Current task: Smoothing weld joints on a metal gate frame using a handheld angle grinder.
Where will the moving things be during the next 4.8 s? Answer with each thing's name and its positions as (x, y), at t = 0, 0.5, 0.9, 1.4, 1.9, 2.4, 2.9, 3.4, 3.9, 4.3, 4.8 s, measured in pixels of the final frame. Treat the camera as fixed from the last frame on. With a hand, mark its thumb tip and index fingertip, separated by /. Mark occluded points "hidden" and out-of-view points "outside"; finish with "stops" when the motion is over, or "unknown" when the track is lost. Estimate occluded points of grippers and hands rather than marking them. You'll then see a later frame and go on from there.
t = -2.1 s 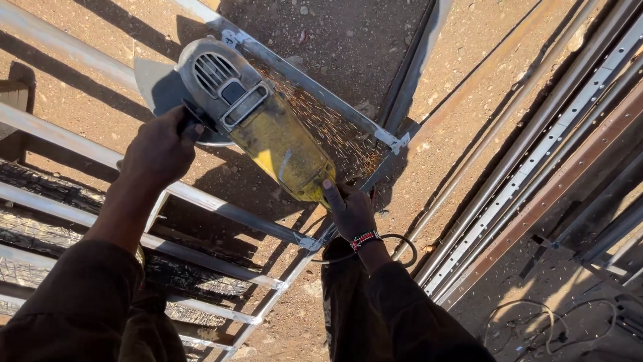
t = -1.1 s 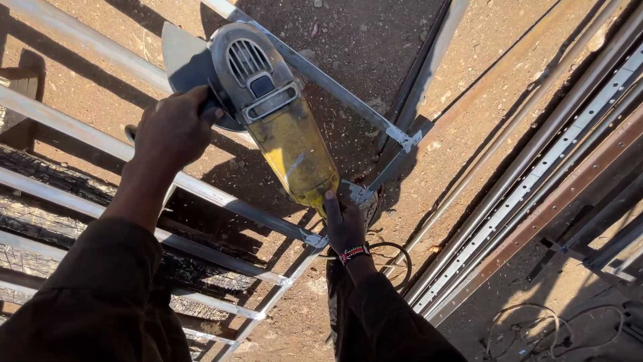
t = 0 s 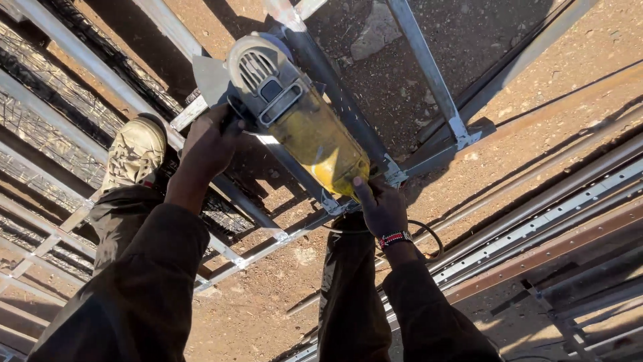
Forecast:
yellow angle grinder: (293, 123) (326, 169) (362, 233) (280, 258) (119, 245) (107, 229) (107, 228) (114, 219) (106, 209) (113, 200) (100, 207)
left hand: (241, 120)/(239, 107) (274, 178)/(263, 165) (310, 241)/(301, 242) (246, 283)/(252, 279) (122, 270)/(129, 258) (112, 250)/(119, 240) (119, 251)/(123, 241) (137, 249)/(137, 243) (129, 244)/(125, 239) (139, 240)/(131, 234) (114, 244)/(118, 239)
right hand: (355, 173)/(355, 191) (404, 214)/(411, 246) (445, 270)/(454, 298) (344, 289)/(374, 297) (136, 248)/(172, 254) (125, 243)/(159, 245) (121, 243)/(152, 250) (118, 229)/(155, 234) (116, 211)/(150, 206) (132, 197)/(162, 195) (129, 200)/(156, 204)

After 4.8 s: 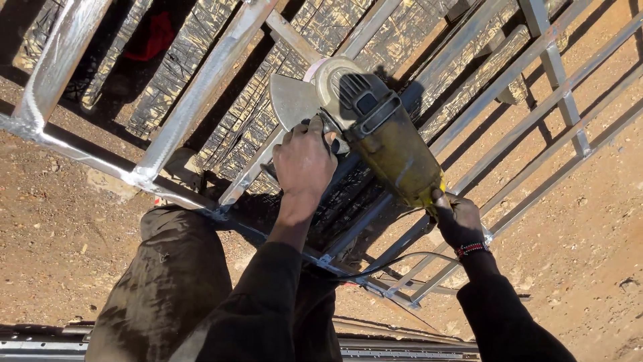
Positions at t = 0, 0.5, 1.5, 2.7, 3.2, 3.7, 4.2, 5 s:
yellow angle grinder: (382, 133) (387, 137) (385, 140) (394, 147) (383, 152) (366, 162) (384, 136) (405, 106)
left hand: (328, 143)/(318, 134) (320, 149)/(319, 146) (330, 143)/(323, 136) (333, 158)/(333, 144) (329, 162)/(325, 149) (315, 169)/(302, 161) (323, 153)/(322, 141) (359, 132)/(344, 126)
right hand: (428, 195)/(431, 221) (442, 195)/(442, 220) (425, 197)/(421, 224) (432, 202)/(428, 222) (425, 211)/(420, 230) (416, 211)/(411, 235) (446, 189)/(448, 218) (490, 138)/(507, 164)

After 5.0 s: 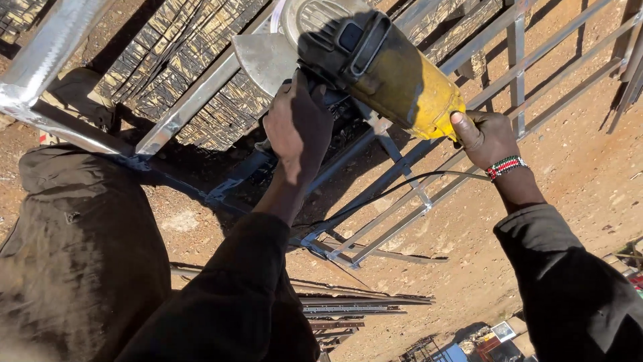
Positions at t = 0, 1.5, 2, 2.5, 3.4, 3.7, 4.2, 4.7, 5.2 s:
yellow angle grinder: (377, 62) (393, 85) (389, 85) (326, 119) (286, 133) (387, 90) (414, 151) (427, 134) (419, 132)
left hand: (323, 84)/(305, 76) (342, 105)/(321, 98) (338, 99)/(320, 95) (257, 135)/(251, 127) (228, 145)/(216, 148) (283, 106)/(269, 102) (378, 170)/(367, 169) (387, 155)/(370, 145) (381, 157)/(365, 147)
right hand: (456, 113)/(466, 143) (462, 127)/(468, 158) (454, 133)/(454, 163) (385, 172)/(383, 196) (351, 183)/(345, 175) (439, 116)/(447, 142) (460, 181)/(463, 202) (486, 155)/(490, 176) (472, 155)/(474, 171)

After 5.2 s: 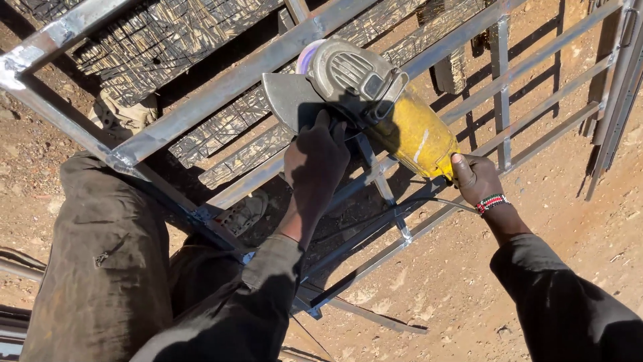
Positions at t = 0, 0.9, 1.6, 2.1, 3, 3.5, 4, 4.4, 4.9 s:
yellow angle grinder: (392, 111) (375, 98) (378, 96) (386, 117) (400, 192) (424, 176) (409, 188) (382, 180) (391, 191)
left hand: (341, 120)/(324, 115) (324, 105)/(307, 99) (327, 94)/(308, 80) (340, 116)/(322, 104) (368, 198)/(352, 197) (381, 188)/(370, 186) (371, 192)/(357, 180) (348, 179)/(334, 166) (355, 189)/(340, 179)
right hand: (454, 155)/(456, 181) (431, 155)/(430, 182) (410, 169)/(413, 174) (425, 166)/(420, 194) (444, 239)/(440, 264) (485, 214)/(483, 238) (451, 234)/(446, 259) (410, 238)/(401, 257) (430, 243)/(419, 269)

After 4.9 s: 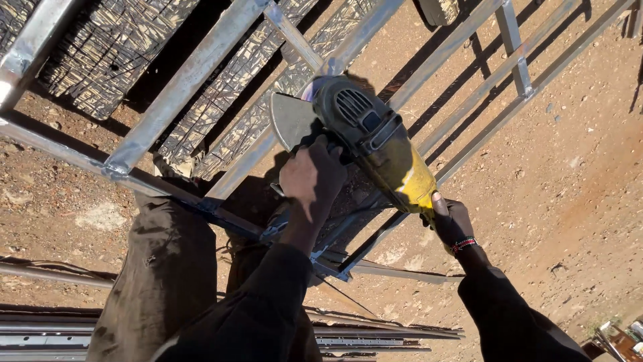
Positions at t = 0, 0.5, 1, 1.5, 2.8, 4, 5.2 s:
yellow angle grinder: (380, 146) (388, 143) (410, 182) (415, 177) (439, 170) (431, 220) (449, 219)
left hand: (339, 152)/(324, 144) (349, 157)/(333, 148) (376, 190)/(369, 178) (379, 193)/(371, 176) (406, 190)/(389, 180) (407, 226)/(393, 216) (420, 229)/(412, 229)
right hand: (431, 192)/(425, 220) (434, 180)/(433, 204) (442, 223)/(433, 241) (450, 217)/(446, 238) (503, 196)/(503, 213) (465, 255)/(460, 272) (496, 255)/(499, 275)

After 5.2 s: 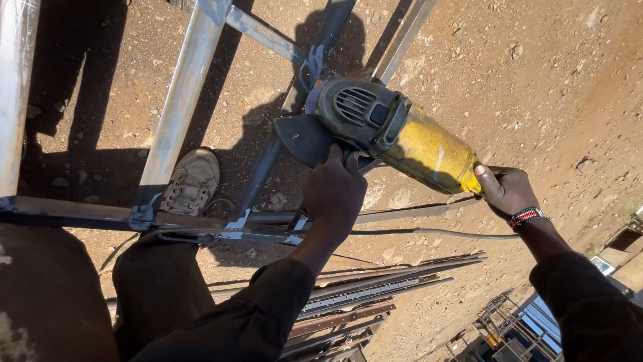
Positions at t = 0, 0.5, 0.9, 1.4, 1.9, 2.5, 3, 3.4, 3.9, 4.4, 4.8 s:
yellow angle grinder: (400, 133) (416, 107) (420, 105) (419, 118) (342, 107) (235, 174) outside outside outside outside outside
left hand: (352, 157)/(344, 161) (365, 141)/(360, 139) (370, 140)/(367, 138) (369, 141)/(360, 138) (280, 109)/(263, 92) (142, 193)/(135, 175) outside outside unknown
right hand: (479, 167)/(489, 193) (512, 127)/(520, 150) (525, 116)/(543, 148) (499, 145)/(500, 174) (390, 164)/(379, 185) (306, 225)/(299, 246) (151, 290)/(191, 282) outside outside outside outside

